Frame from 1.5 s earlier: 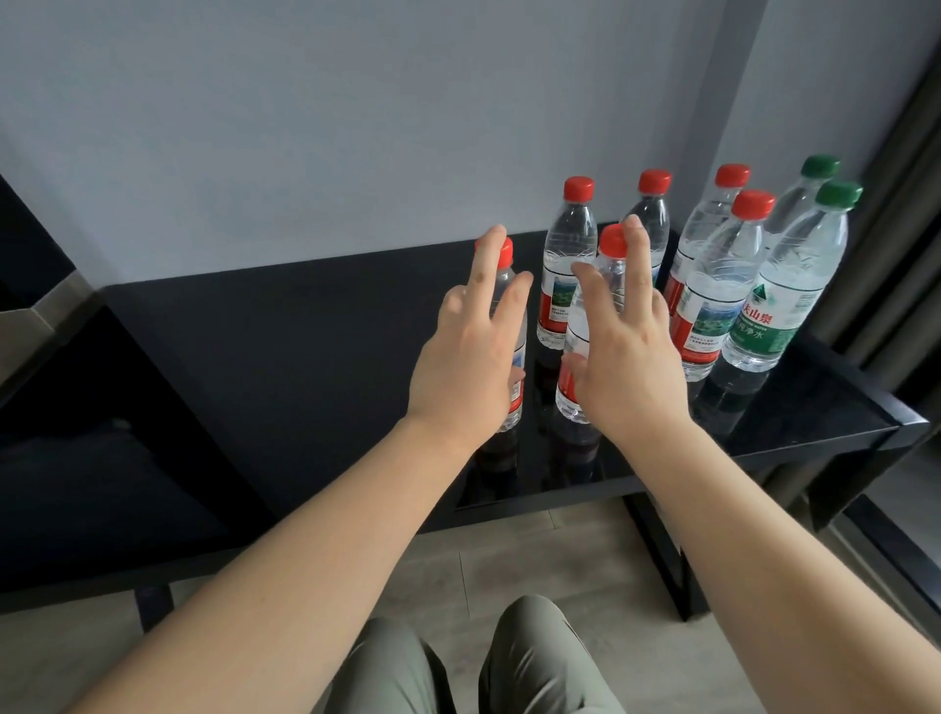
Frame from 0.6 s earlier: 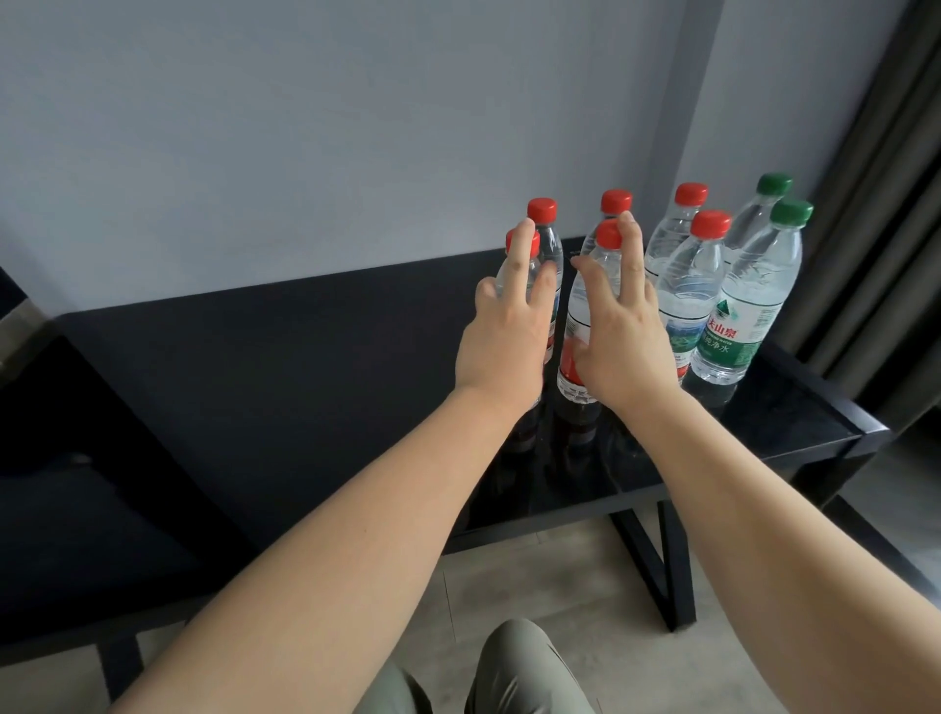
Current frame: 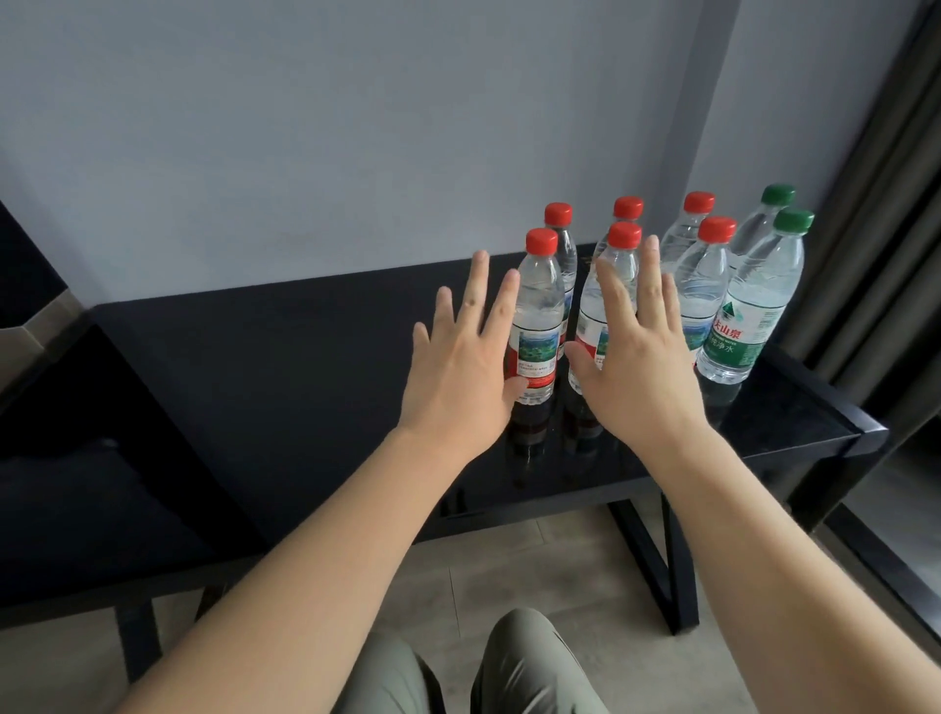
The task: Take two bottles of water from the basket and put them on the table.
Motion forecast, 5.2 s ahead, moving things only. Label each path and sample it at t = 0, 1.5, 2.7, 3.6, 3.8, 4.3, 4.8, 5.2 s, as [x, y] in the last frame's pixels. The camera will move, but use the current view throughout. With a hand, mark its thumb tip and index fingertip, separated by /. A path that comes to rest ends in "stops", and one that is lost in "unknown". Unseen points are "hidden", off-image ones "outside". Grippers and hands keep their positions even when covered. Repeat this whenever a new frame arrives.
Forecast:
left hand: [521, 381]/[507, 270] [198, 124]/[148, 86] unknown
right hand: [573, 343]/[607, 261] [236, 84]/[285, 54] unknown

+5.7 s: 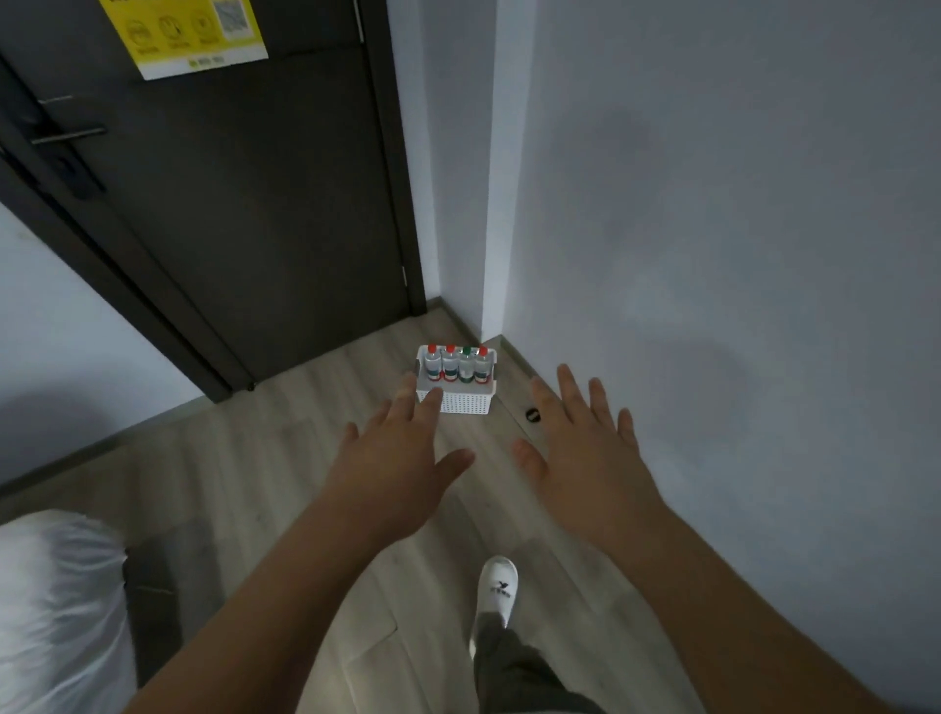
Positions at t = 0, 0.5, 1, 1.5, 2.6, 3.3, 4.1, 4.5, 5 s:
green-capped water bottle: [466, 365] [466, 365] [466, 365] [466, 365] [466, 365] [464, 369] [448, 381] stops
red-capped water bottle: [482, 365] [482, 365] [482, 365] [482, 365] [482, 365] [479, 368] [462, 378] stops
left hand: [472, 446]/[435, 377] [452, 271]/[429, 235] [427, 242]/[419, 221] [444, 311]/[436, 297] [465, 360]/[468, 344] [464, 361]/[466, 354] [448, 370]/[450, 363] [452, 385]/[449, 371] [446, 383]/[444, 374]
right hand: [516, 431]/[540, 369] [472, 254]/[491, 230] [443, 235]/[466, 214] [450, 308]/[466, 294] [469, 359]/[478, 341] [477, 363]/[477, 361] [459, 368]/[460, 367] [461, 390]/[466, 374] [459, 385]/[462, 375]

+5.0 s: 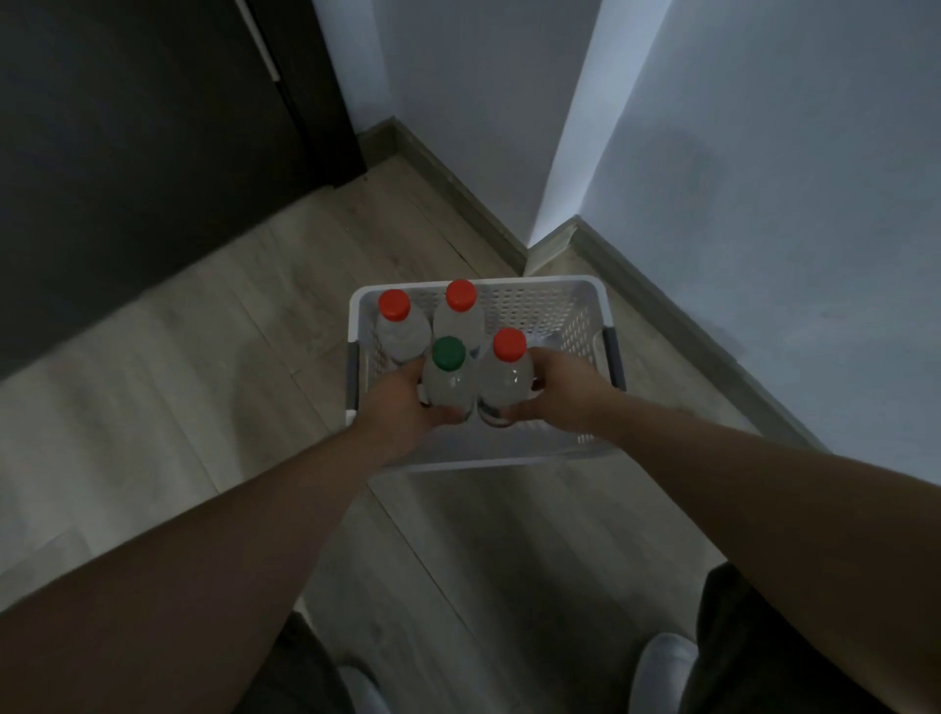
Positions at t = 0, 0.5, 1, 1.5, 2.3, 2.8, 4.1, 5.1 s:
green-capped water bottle: [448, 381] [440, 267] [457, 207] [459, 229] [477, 291] hidden hidden hidden
red-capped water bottle: [504, 378] [525, 250] [554, 214] [606, 232] [704, 219] hidden hidden hidden
left hand: [460, 414]/[444, 375] [462, 310]/[440, 264] [516, 243]/[455, 208] [502, 296]/[459, 239] [430, 355]/[472, 274] unknown
right hand: [501, 415]/[502, 372] [525, 291]/[514, 252] [524, 235]/[518, 215] [546, 256]/[576, 225] [679, 285]/[720, 184] unknown

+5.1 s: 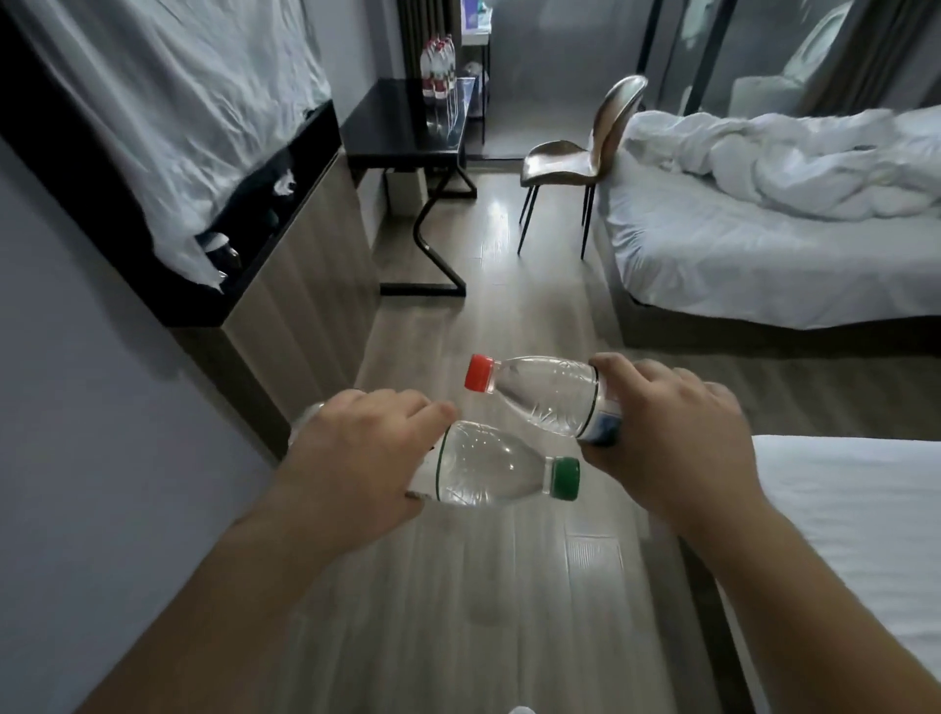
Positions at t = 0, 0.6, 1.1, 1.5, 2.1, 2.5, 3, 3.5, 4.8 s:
green-capped water bottle: [431, 458] [480, 263] [483, 183] [481, 119] [474, 88] [484, 76] [480, 61] [453, 52] [445, 89]
red-capped water bottle: [591, 402] [588, 250] [565, 182] [547, 118] [527, 87] [528, 74] [517, 56] [485, 43] [437, 78]
left hand: [413, 500]/[438, 425] [457, 286]/[484, 243] [465, 200]/[486, 171] [469, 131]/[486, 108] [465, 96]/[475, 80] [479, 81]/[490, 63] [474, 65]/[481, 55] [451, 58]/[455, 47] [453, 91]/[442, 82]
right hand: [590, 448]/[600, 377] [581, 271]/[593, 223] [559, 197]/[571, 164] [545, 126]/[551, 97] [523, 93]/[529, 70] [523, 80]/[530, 62] [516, 60]/[519, 44] [483, 43]/[483, 32] [445, 79]/[432, 71]

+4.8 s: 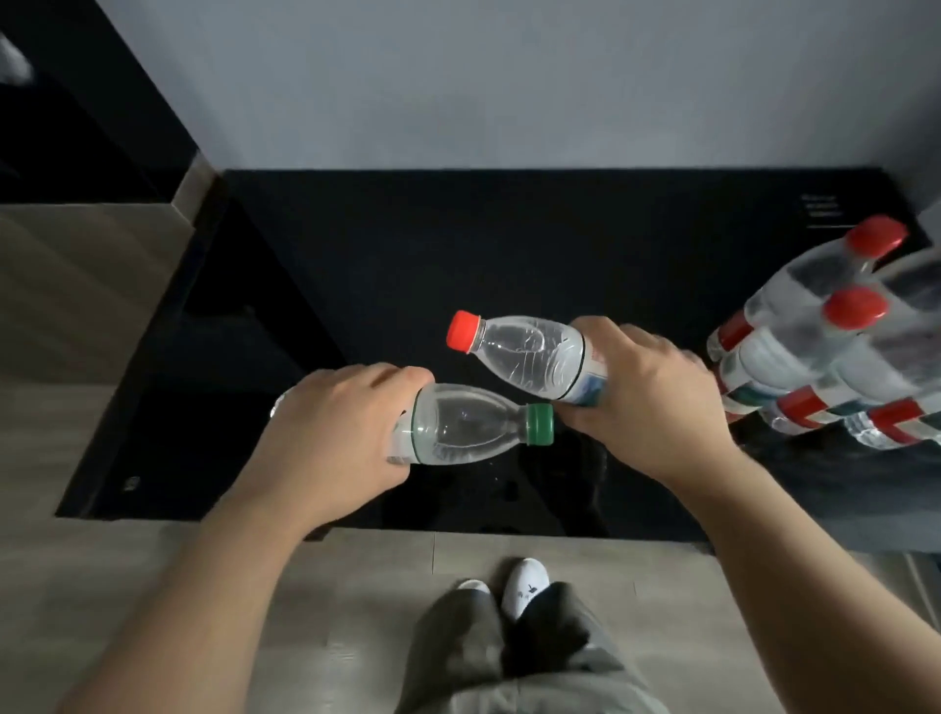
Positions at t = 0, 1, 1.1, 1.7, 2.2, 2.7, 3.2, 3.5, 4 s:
green-capped water bottle: [412, 423] [524, 437] [529, 436] [535, 426] [556, 492] [561, 446] [586, 355] [598, 321] [601, 306]
red-capped water bottle: [576, 367] [663, 444] [663, 443] [662, 435] [674, 488] [664, 440] [676, 354] [682, 335] [687, 321]
left hand: [395, 463]/[422, 398] [568, 464]/[538, 420] [573, 464]/[541, 419] [580, 459]/[544, 409] [574, 500]/[590, 422] [554, 460]/[590, 396] [571, 377]/[616, 305] [580, 348]/[626, 277] [584, 333]/[634, 258]
right hand: [557, 409]/[571, 331] [616, 476]/[639, 422] [613, 477]/[641, 424] [611, 478]/[641, 408] [654, 474]/[743, 410] [653, 453]/[672, 378] [689, 368]/[694, 296] [687, 352]/[704, 276] [690, 336]/[709, 264]

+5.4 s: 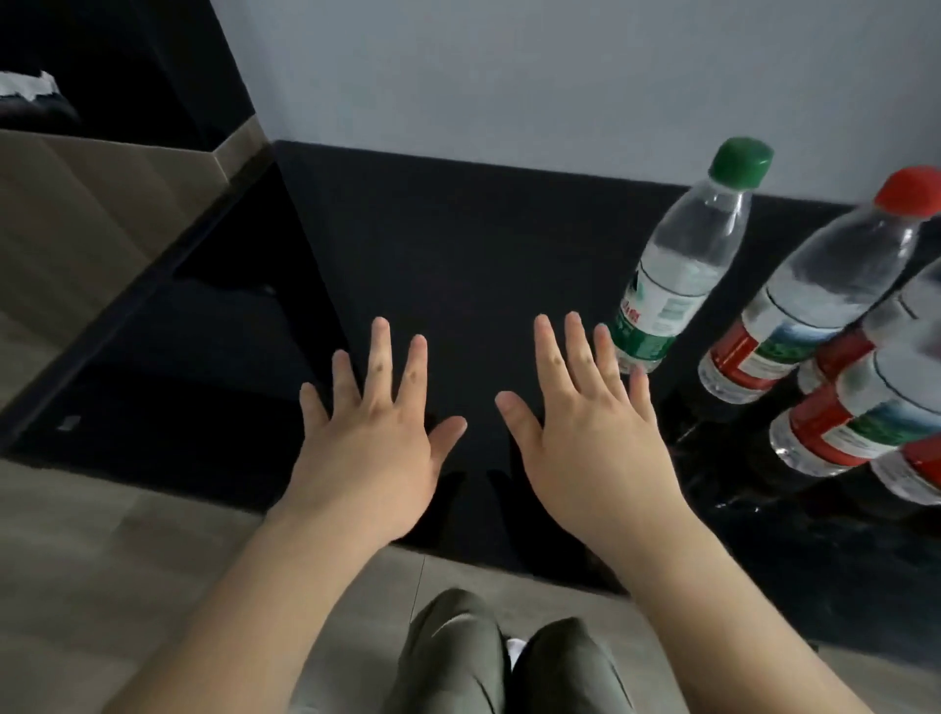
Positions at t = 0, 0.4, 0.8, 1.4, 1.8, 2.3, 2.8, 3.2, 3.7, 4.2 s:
left hand: [460, 415]/[415, 331] outside unknown
right hand: [506, 391]/[551, 309] outside unknown

